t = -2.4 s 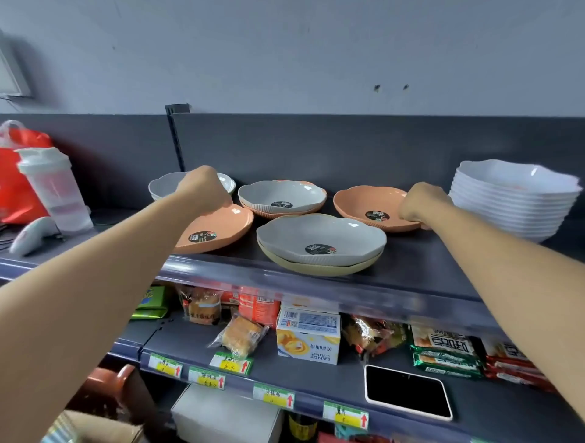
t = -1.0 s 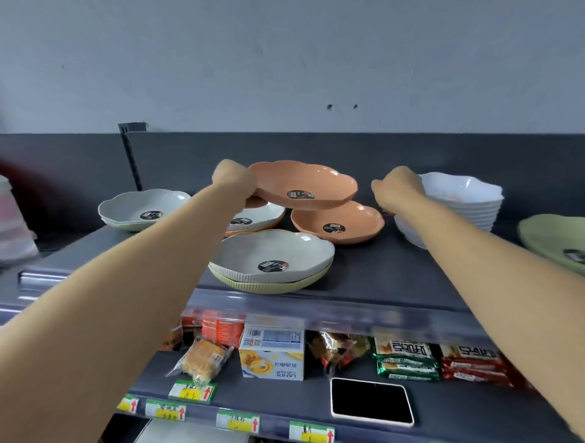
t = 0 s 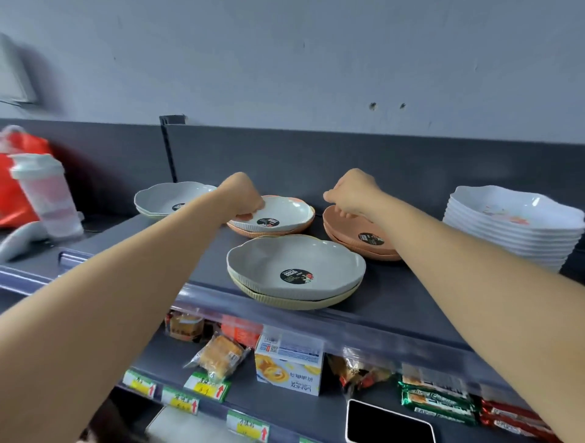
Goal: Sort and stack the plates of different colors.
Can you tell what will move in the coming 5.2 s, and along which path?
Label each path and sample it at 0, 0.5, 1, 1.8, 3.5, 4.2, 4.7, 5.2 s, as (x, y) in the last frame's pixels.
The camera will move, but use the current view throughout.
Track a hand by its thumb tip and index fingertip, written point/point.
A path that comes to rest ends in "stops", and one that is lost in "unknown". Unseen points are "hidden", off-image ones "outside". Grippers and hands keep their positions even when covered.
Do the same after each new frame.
orange scalloped plate: (272, 230) (272, 230) (272, 230) (272, 230) (272, 230) (260, 214) (256, 214) (253, 214)
gray scalloped plate: (272, 214) (263, 213) (265, 212) (292, 232) (290, 248) (177, 178) (174, 184) (172, 190)
gray scalloped plate: (296, 267) (296, 267) (296, 267) (296, 267) (294, 284) (177, 201) (175, 204) (174, 207)
left hand: (257, 202)/(259, 206) (235, 226)/(226, 232) (253, 237)/(241, 241) (228, 225)/(228, 233) (218, 233)/(213, 220) (125, 190)/(123, 181) unknown
right hand: (332, 196)/(334, 204) (294, 215)/(298, 214) (304, 214)/(301, 214) (353, 220)/(352, 225) (345, 205)/(352, 216) (279, 198)/(288, 205) unknown

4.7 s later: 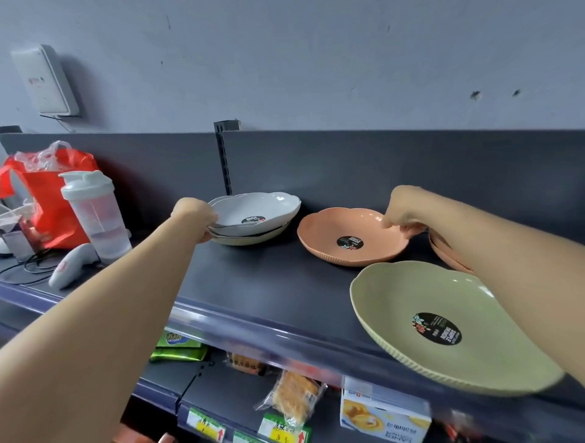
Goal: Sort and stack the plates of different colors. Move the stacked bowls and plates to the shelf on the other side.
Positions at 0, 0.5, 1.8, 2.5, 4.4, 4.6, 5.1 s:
orange scalloped plate: (353, 237) (342, 235) (526, 252) (513, 250) (488, 241) stops
gray scalloped plate: (249, 202) (258, 210) (232, 200) stops
gray scalloped plate: (254, 226) (256, 230) (243, 220) stops
green scalloped plate: (446, 324) (446, 324) (446, 324) (433, 300) outside stops

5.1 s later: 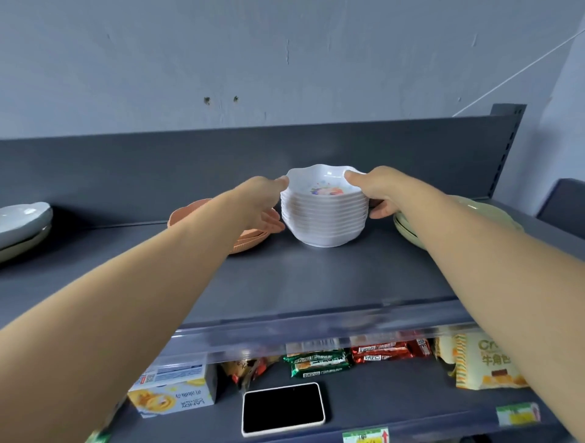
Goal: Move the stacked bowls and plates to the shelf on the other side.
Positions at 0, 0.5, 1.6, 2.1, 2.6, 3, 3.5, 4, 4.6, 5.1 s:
stack of white floral bowls: (324, 206) (326, 204) (335, 195) (466, 302) hidden hidden hidden hidden hidden hidden
left hand: (290, 179)/(276, 199) (306, 188)/(300, 199) (290, 179)/(302, 186) (385, 238)/(408, 266) unknown
right hand: (345, 171)/(357, 186) (344, 185)/(355, 195) (383, 190)/(368, 186) outside/(584, 336) unknown

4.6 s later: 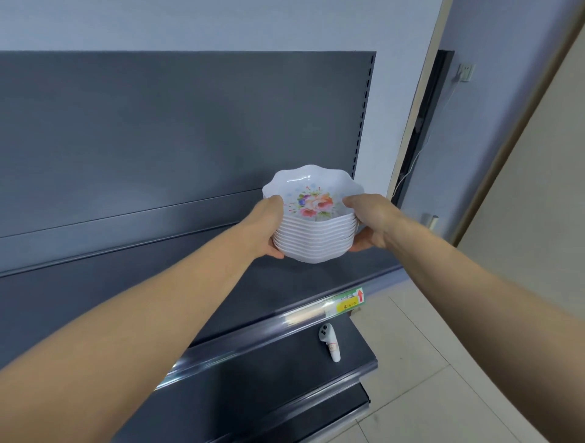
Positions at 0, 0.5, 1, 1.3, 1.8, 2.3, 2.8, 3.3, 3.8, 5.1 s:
stack of white floral bowls: (314, 213) (322, 221) (321, 229) stops
left hand: (278, 214)/(295, 216) (295, 222)/(311, 223) (298, 230)/(309, 232) (299, 231)/(307, 233) (259, 186)/(240, 172) unknown
right hand: (346, 205)/(341, 209) (348, 211)/(343, 216) (345, 217)/(337, 220) (345, 219)/(338, 221) (288, 184)/(285, 167) outside unknown

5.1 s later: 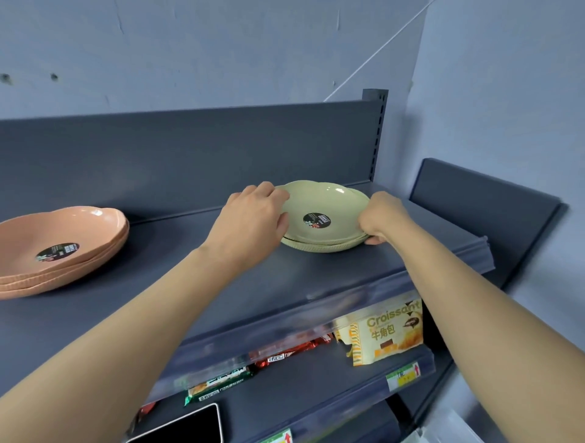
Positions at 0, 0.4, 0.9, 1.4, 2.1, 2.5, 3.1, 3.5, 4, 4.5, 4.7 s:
orange scalloped plate: (55, 272) (55, 272) (55, 272) (41, 280) (58, 325) (134, 387) outside hidden hidden hidden hidden
orange scalloped plate: (57, 284) (57, 284) (57, 284) (43, 290) (60, 338) (133, 404) outside hidden hidden hidden hidden
orange scalloped plate: (53, 243) (53, 243) (53, 243) (39, 246) (44, 275) (111, 333) outside hidden hidden hidden hidden
green scalloped plate: (322, 211) (243, 197) (154, 190) (131, 195) (196, 205) (276, 252) hidden hidden hidden hidden hidden
green scalloped plate stack: (322, 246) (242, 233) (151, 231) (124, 238) (187, 268) (265, 330) outside hidden hidden hidden hidden
left hand: (282, 206)/(281, 193) (167, 204)/(168, 191) outside outside outside (1, 373)/(38, 359) outside unknown
right hand: (367, 225)/(362, 216) (297, 206)/(288, 201) (205, 197)/(205, 190) (181, 203)/(182, 196) (256, 241)/(262, 221) (359, 307)/(360, 277) unknown

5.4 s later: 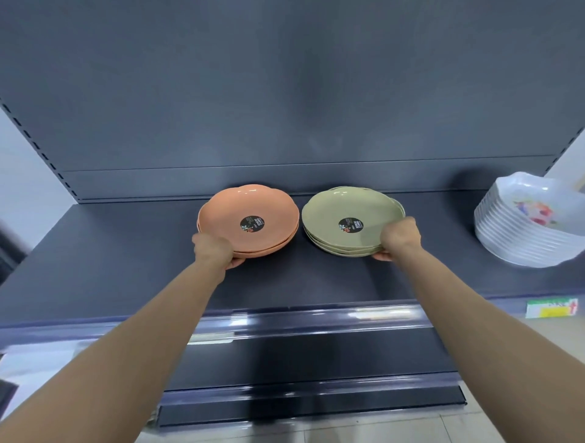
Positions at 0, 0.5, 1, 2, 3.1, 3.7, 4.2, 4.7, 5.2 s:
orange scalloped plate: (249, 218) (256, 215) (256, 217) (198, 219) hidden hidden hidden hidden hidden
left hand: (220, 246)/(216, 234) (228, 251)/(231, 237) (226, 251)/(229, 237) outside unknown
right hand: (389, 232)/(393, 227) (393, 233)/(402, 226) (391, 233)/(397, 228) outside unknown

